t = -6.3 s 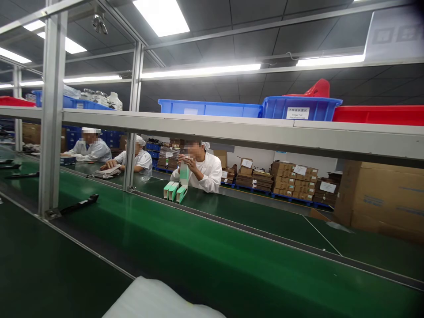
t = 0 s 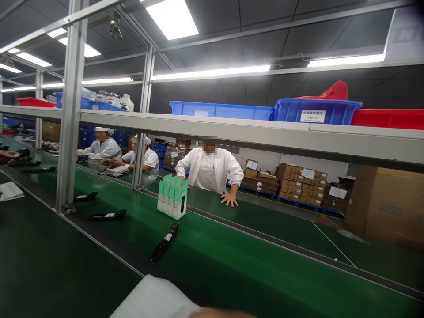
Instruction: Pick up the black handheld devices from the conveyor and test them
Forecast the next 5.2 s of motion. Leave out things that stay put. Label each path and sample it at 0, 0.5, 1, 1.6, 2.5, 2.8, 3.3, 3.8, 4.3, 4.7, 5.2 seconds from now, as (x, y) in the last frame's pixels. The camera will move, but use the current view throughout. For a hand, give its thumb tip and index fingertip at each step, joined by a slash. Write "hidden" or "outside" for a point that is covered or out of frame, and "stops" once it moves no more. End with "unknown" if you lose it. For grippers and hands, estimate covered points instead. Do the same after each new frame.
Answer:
black handheld thermometer: (165, 241) (179, 242) (212, 251) (227, 244) (235, 269) (235, 269) (237, 268) (246, 269) (249, 270) (251, 270) (279, 282)
black handheld thermometer: (108, 216) (108, 216) (108, 216) (108, 216) (108, 216) (108, 216) (108, 216) (108, 216) (183, 248) (220, 255) (234, 246)

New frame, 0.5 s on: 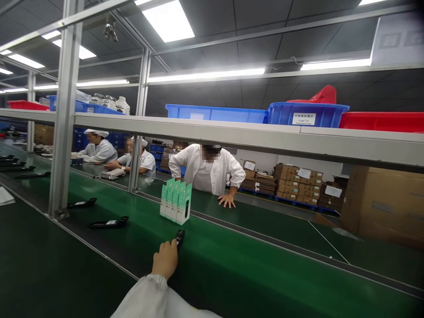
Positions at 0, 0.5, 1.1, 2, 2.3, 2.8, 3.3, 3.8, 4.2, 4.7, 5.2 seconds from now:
black handheld thermometer: (176, 245) (209, 254) (224, 246) (232, 270) (232, 271) (234, 269) (242, 270) (245, 271) (248, 271) (274, 282) (323, 303)
black handheld thermometer: (109, 223) (109, 223) (109, 223) (109, 223) (109, 223) (109, 223) (109, 223) (179, 251) (215, 257) (229, 248) (238, 257)
left hand: (176, 253)/(178, 242) (207, 236)/(216, 244) (228, 253)/(225, 243) (219, 243)/(233, 251) (213, 243)/(227, 255) (223, 251)/(230, 263) (192, 247)/(194, 234) (173, 256)/(182, 244) (211, 239)/(218, 248) (227, 255)/(226, 248) (232, 260)/(229, 247)

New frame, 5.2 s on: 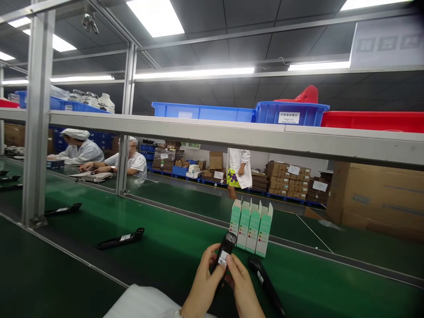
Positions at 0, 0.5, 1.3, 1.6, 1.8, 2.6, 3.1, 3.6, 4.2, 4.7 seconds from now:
black handheld thermometer: (223, 257) (222, 268) (227, 260) (229, 261) (231, 264) (241, 269) (266, 288) stops
black handheld thermometer: (122, 238) (122, 238) (122, 238) (145, 252) (160, 250) (210, 264) (212, 263) (222, 261) (216, 273) (232, 268)
left hand: (223, 259)/(220, 246) (202, 246)/(204, 252) (210, 261)/(212, 263) (160, 251)/(165, 233) (151, 255)/(159, 248) (208, 245)/(220, 251) (213, 249)/(217, 252) (221, 256)/(221, 247) (219, 253)/(220, 248) (209, 250)/(208, 256)
right hand: (227, 254)/(220, 251) (228, 257)/(222, 258) (232, 256)/(226, 248) (234, 256)/(229, 251) (237, 255)/(228, 257) (243, 268)/(241, 268) (231, 256)/(224, 259) (226, 254)/(219, 251) (219, 260)/(213, 269) (245, 249)/(223, 262)

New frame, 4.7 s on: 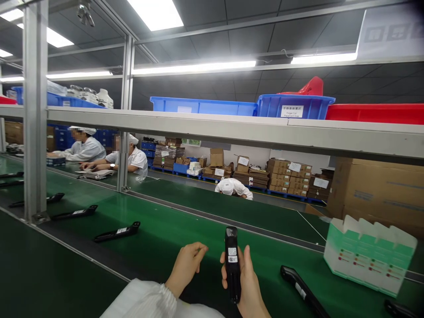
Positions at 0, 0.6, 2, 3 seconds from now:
black handheld thermometer: (233, 264) (235, 268) (268, 278) (268, 278)
black handheld thermometer: (117, 232) (117, 232) (173, 235) (218, 248)
left hand: (209, 246)/(208, 252) (211, 265)/(213, 253) (175, 238)/(179, 238) (224, 256)/(218, 238)
right hand: (245, 245)/(223, 257) (233, 250)/(225, 255) (218, 281)/(214, 281) (230, 245)/(218, 247)

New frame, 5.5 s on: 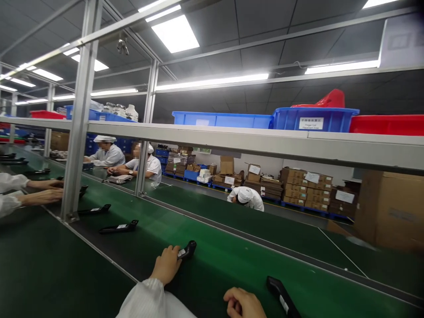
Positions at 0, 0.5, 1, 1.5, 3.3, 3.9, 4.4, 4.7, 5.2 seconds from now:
black handheld thermometer: (182, 254) (224, 263) (239, 255) (252, 272) (289, 297) stops
black handheld thermometer: (119, 227) (119, 227) (119, 227) (119, 227) (189, 251) (233, 259) (256, 256) (263, 270) (262, 282)
left hand: (178, 258)/(183, 250) (215, 241)/(227, 253) (236, 267)/(229, 248) (220, 248)/(229, 255) (189, 258)/(192, 252) (218, 246)/(231, 252) (240, 269)/(232, 247) (226, 251)/(233, 254) (220, 254)/(222, 258)
right hand: (234, 313)/(223, 304) (242, 270)/(237, 285) (247, 264)/(235, 263) (242, 265)/(232, 263) (233, 285)/(228, 287) (242, 268)/(236, 270) (246, 259)/(232, 259) (242, 263)/(233, 262) (246, 265)/(241, 278)

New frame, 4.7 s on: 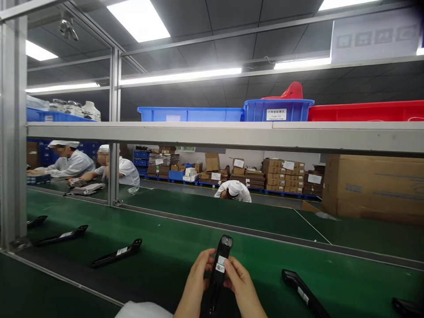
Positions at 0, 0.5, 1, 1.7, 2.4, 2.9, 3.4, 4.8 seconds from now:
black handheld thermometer: (219, 271) (228, 280) (228, 279) (283, 292) (283, 292) (283, 292) (283, 292) hidden
black handheld thermometer: (117, 253) (117, 253) (117, 253) (171, 254) (206, 254) (220, 270) (221, 275) (255, 279)
black handheld thermometer: (61, 236) (61, 236) (61, 236) (61, 236) (61, 236) (61, 236) (61, 236) (149, 264)
left hand: (208, 250)/(217, 251) (202, 254)/(206, 257) (209, 262)/(212, 267) (175, 257)/(177, 255) (211, 255)/(213, 251) (222, 262)/(223, 251) (199, 249)/(207, 256) (146, 271)/(156, 258)
right hand: (224, 258)/(217, 259) (229, 259)/(225, 273) (228, 275)/(222, 263) (217, 280)/(212, 282) (226, 262)/(220, 265) (225, 260)/(216, 262) (225, 263)/(220, 271) unknown

